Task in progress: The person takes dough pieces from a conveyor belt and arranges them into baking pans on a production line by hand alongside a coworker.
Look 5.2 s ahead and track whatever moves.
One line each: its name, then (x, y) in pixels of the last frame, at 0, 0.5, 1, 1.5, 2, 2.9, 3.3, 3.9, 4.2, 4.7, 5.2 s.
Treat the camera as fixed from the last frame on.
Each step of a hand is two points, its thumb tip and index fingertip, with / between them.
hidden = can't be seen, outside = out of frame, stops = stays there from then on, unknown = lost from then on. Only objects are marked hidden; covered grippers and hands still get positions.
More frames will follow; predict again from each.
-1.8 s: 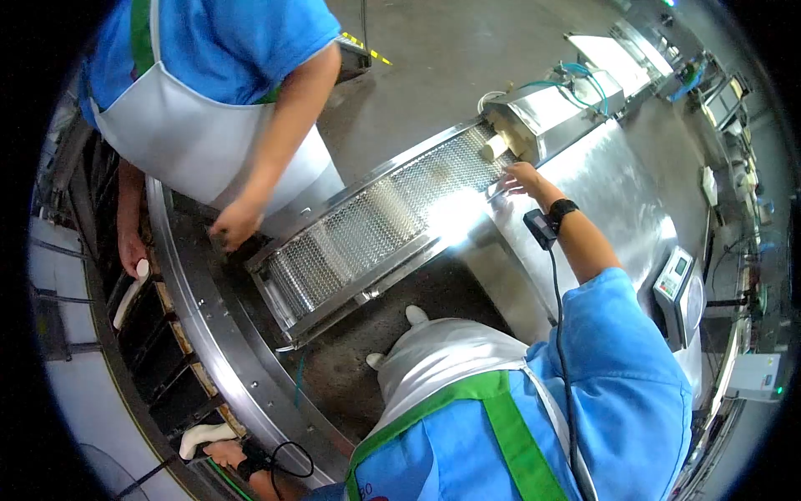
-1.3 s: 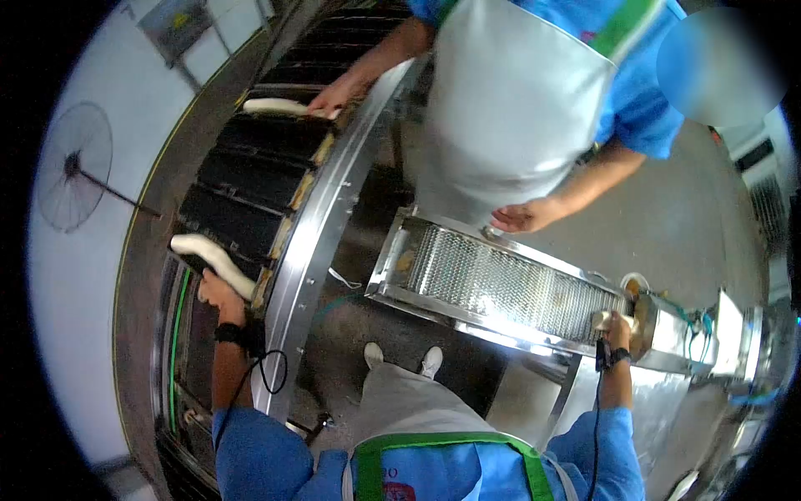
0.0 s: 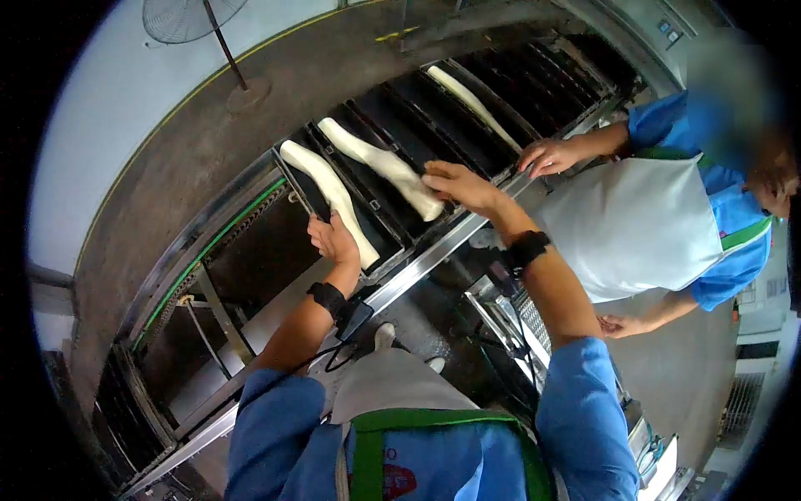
long white dough roll: hidden hidden hidden hidden hidden (624, 415) (624, 397) (615, 408) (633, 414) (517, 153) (392, 134)
black five-slot baking pan: (407, 163) (407, 163) (407, 163) (407, 163) (407, 163) (407, 163) (407, 163) (407, 163) (407, 163) (407, 163) (392, 145)
left hand: (336, 212)/(313, 215) (338, 203)/(320, 205) (335, 192)/(323, 195) (333, 197)/(316, 201) (356, 183)/(338, 182) (347, 196)/(330, 195) (317, 194)/(305, 197) (302, 199)/(295, 200) (308, 197)/(296, 199) (257, 258)/(255, 243) (321, 227)/(317, 225)
right hand: (433, 175)/(427, 169) (507, 256)/(497, 257) (586, 370)/(579, 366) (601, 409)/(596, 406) (610, 428)/(608, 423) (613, 413)/(609, 413) (635, 395)/(630, 391) (610, 412)/(619, 407) (631, 432)/(634, 423) (549, 196)/(542, 167) (466, 190)/(468, 179)

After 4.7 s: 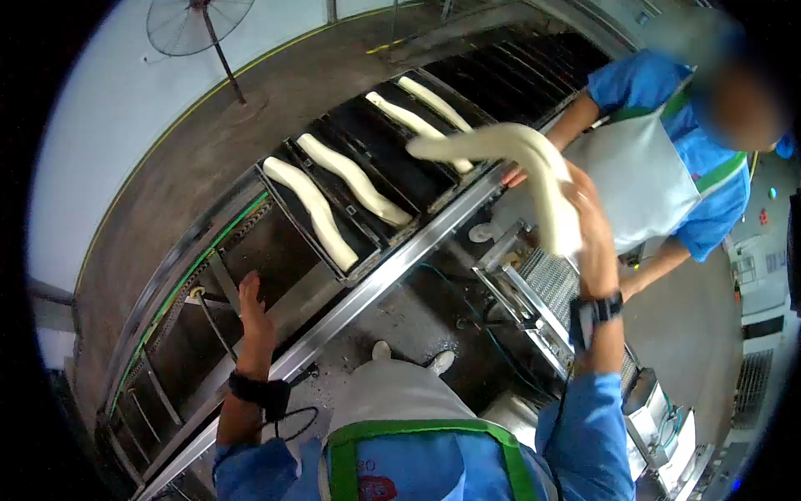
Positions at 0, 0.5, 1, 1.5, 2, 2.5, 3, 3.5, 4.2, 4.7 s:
long white dough roll: (354, 178) (354, 178) (266, 248) (212, 294) (207, 286) (207, 286) (207, 286) (207, 286) hidden hidden
long white dough roll: (526, 153) (387, 148) (310, 212) (196, 317) (218, 277) (218, 277) (218, 277) (218, 277) hidden hidden
black five-slot baking pan: (382, 163) (385, 161) (307, 222) (202, 311) (232, 250) (232, 250) (232, 250) (232, 250) hidden hidden
black five-slot baking pan: (501, 81) (501, 81) (501, 81) (501, 81) (501, 81) (491, 83) (405, 153) (350, 182) hidden hidden
left hand: (260, 285)/(256, 270) (324, 248)/(320, 246) (232, 319)/(229, 318) (186, 237)/(182, 243) (498, 130)/(491, 130) (486, 135)/(473, 136) (395, 180)/(378, 185) (426, 156)/(420, 156) (281, 245)/(272, 245) (413, 199)/(402, 195)
right hand: (558, 190)/(545, 165) (466, 198)/(466, 187) (474, 245)/(469, 242) (547, 270)/(541, 268) (615, 340)/(609, 341) (607, 337)/(601, 337) (602, 304)/(596, 302) (598, 317)/(593, 314) (566, 267)/(557, 264) (605, 322)/(599, 318)

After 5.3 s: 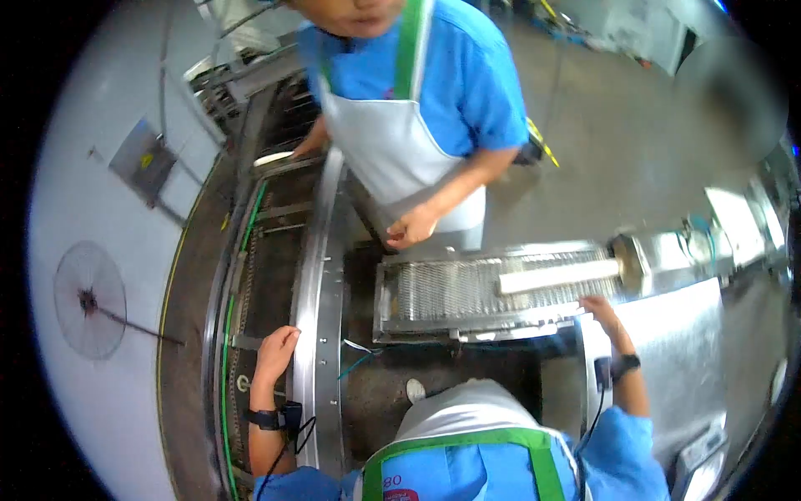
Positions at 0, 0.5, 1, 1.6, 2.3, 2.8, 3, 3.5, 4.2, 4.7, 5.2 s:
long white dough roll: (559, 276) (559, 276) (486, 288) (168, 291) (236, 366) stops
long white dough roll: hidden hidden hidden hidden hidden hidden (606, 280) (606, 280) (584, 284) (563, 282) (230, 294)
left hand: (294, 335)/(294, 333) (320, 335)/(322, 335) (277, 392)/(277, 385) (235, 363)/(240, 356) (256, 355)/(257, 368) (259, 338)/(247, 345) (259, 337)/(247, 343) (267, 333)/(261, 333) (258, 365)/(251, 368) (258, 400)/(250, 401) (256, 412)/(247, 412)
right hand: (581, 301)/(577, 303) (583, 294)/(586, 274) (536, 287)/(529, 270) (217, 265)/(223, 254) (333, 310)/(338, 308) (492, 311)/(492, 311) (523, 309)/(522, 308) (576, 311)/(576, 309) (608, 284)/(612, 268) (586, 280)/(583, 266) (250, 278)/(250, 261)

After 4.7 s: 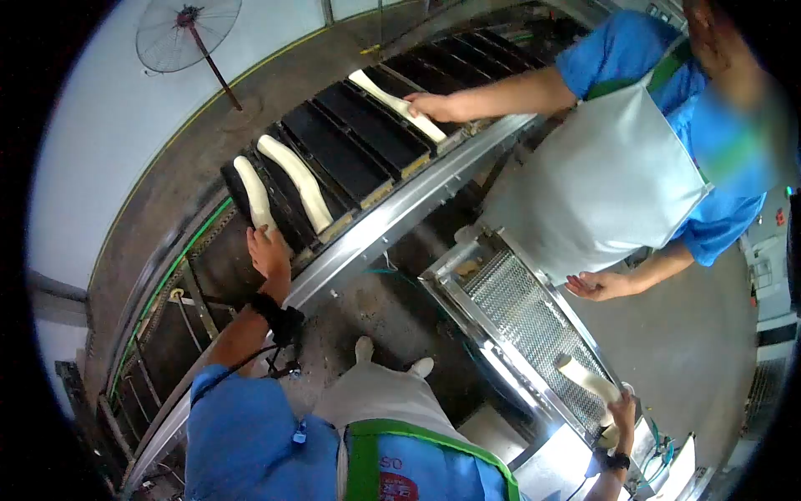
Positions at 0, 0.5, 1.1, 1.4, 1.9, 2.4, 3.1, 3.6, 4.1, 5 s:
long white dough roll: (601, 391) (407, 143) (299, 162) (310, 159) (328, 174) (311, 149) (299, 152) stops
left hand: (273, 234)/(264, 228) (263, 248)/(253, 240) (262, 253)/(254, 243) (264, 254)/(258, 242) (259, 262)/(255, 251) (265, 247)/(265, 240) (252, 217)/(253, 213) (246, 219)/(245, 217) (237, 229)/(231, 226) (361, 141)/(359, 147)
right hand: (609, 404)/(617, 393) (452, 154)/(459, 130) (339, 171)/(344, 166) (318, 169)/(340, 160) (288, 146)/(287, 147) (289, 162)/(291, 154) (551, 397)/(553, 393) (637, 423)/(629, 409) (616, 406)/(611, 402) (623, 390)/(618, 395)

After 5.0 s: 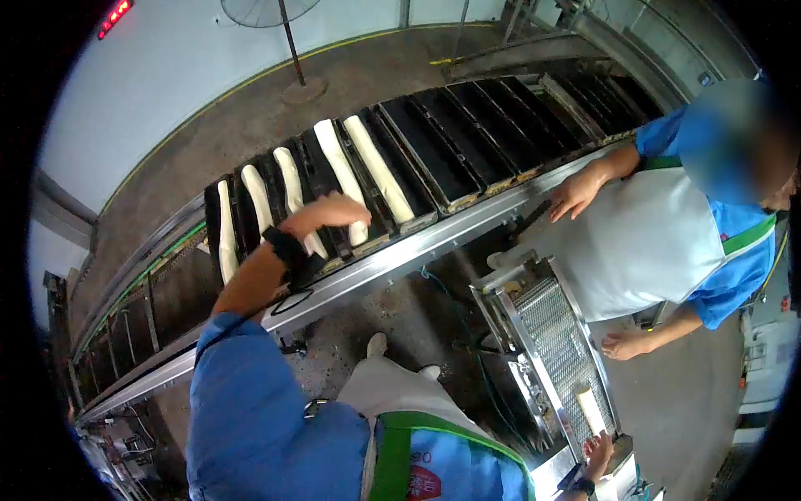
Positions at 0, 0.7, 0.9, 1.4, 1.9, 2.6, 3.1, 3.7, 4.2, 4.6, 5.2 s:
long white dough roll: (343, 173) (337, 173) (322, 184) (296, 160) hidden hidden hidden hidden hidden hidden hidden
long white dough roll: hidden hidden hidden hidden (608, 408) (595, 392) (606, 378) (613, 156) (517, 137) stops
black five-slot baking pan: (307, 200) (307, 200) (307, 200) (269, 177) (256, 187) (228, 233) (228, 233) (228, 233) (228, 233) hidden hidden
left hand: (362, 220)/(361, 219) (343, 126)/(343, 114) (332, 137)/(322, 125) (308, 191)/(314, 168) (293, 169)/(286, 176) (521, 189)/(509, 182) (501, 177)/(498, 174) (496, 158)/(477, 155) (488, 160)/(471, 153) (486, 162)/(474, 157) (488, 155)/(479, 156)
right hand: (606, 432)/(603, 432) (593, 434)/(589, 433) (596, 406)/(592, 407) (614, 390)/(609, 386) (603, 410)/(600, 410) (597, 424)/(610, 416) (608, 396)/(614, 393) (615, 163)/(614, 160) (571, 182)/(570, 183) (593, 288)/(589, 290) (600, 337)/(596, 338)

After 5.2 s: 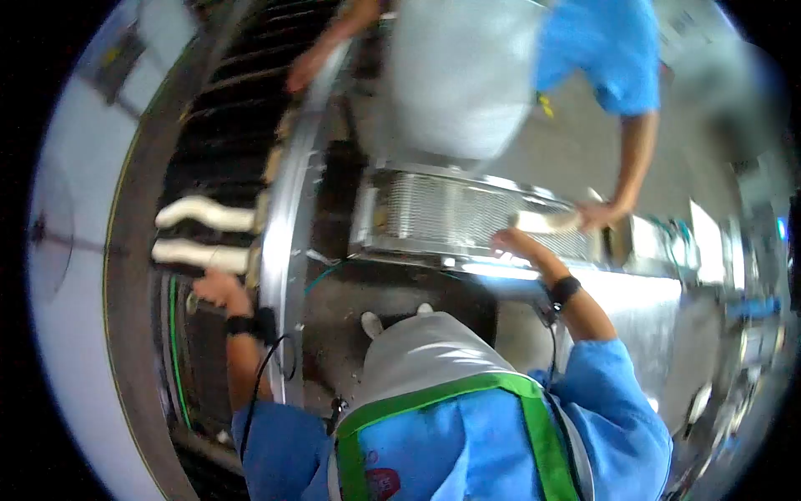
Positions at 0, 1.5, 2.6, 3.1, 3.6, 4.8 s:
long white dough roll: hidden (583, 236) (177, 297) (180, 316) (178, 313) (185, 292)
left hand: (207, 270)/(205, 281) (203, 287)/(189, 300) (238, 348)/(222, 341) (241, 359)/(233, 361) (237, 353)/(238, 359) (215, 320)/(219, 335)
right hand: (492, 244)/(491, 246) (579, 231)/(583, 232) (202, 305)/(198, 282) (193, 320)/(174, 301) (196, 318)/(189, 310) (573, 261)/(572, 261)

